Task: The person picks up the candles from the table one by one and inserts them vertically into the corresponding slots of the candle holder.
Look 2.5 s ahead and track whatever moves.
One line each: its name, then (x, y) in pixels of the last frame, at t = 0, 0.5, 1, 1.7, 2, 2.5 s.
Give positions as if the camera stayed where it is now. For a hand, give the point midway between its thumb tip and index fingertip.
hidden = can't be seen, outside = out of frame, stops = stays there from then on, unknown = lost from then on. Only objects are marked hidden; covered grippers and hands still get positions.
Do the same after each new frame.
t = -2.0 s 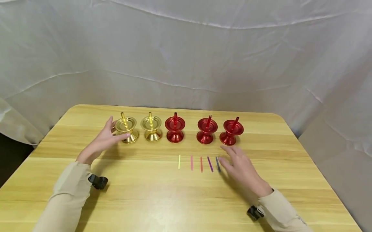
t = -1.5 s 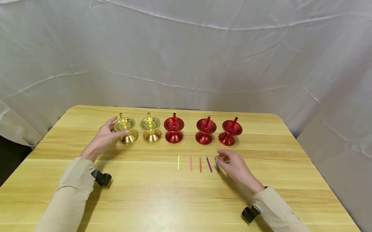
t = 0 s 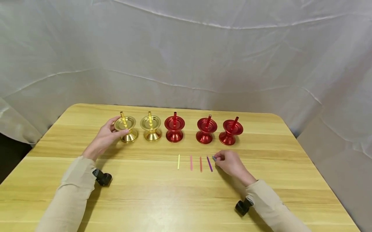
blue candle: (216, 160) (214, 156) (205, 147) (187, 135) (180, 127) (165, 116)
right hand: (216, 160) (213, 153) (205, 144) (187, 132) (179, 124) (165, 112)

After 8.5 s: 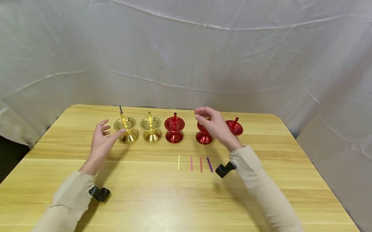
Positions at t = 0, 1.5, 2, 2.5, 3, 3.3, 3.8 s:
purple candle: (210, 165) (210, 165) (210, 164) (210, 164) (211, 163) (210, 157) (197, 141)
left hand: (116, 124) (147, 128) (149, 124) stops
right hand: (196, 115) (211, 156) (210, 162) (209, 162) (210, 162) (209, 154) (197, 138)

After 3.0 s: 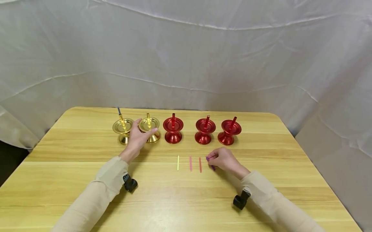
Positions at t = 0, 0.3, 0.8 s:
purple candle: (210, 162) (209, 157) (196, 141)
right hand: (209, 162) (208, 154) (196, 138)

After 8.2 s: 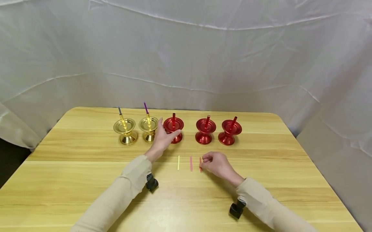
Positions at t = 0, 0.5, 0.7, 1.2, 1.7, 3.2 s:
red-orange candle: (201, 164) (202, 162) (201, 162) (200, 156) (193, 141) (175, 106)
right hand: (202, 163) (201, 163) (202, 162) (198, 153) (192, 137) (175, 103)

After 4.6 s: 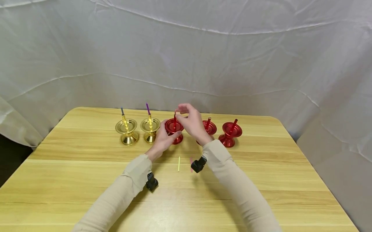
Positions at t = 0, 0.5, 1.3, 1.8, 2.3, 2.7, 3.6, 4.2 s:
left hand: (176, 126) (176, 125) (175, 125) (175, 125) (175, 125) (173, 125) (179, 156) (182, 161)
right hand: (179, 110) (203, 110) (209, 125) stops

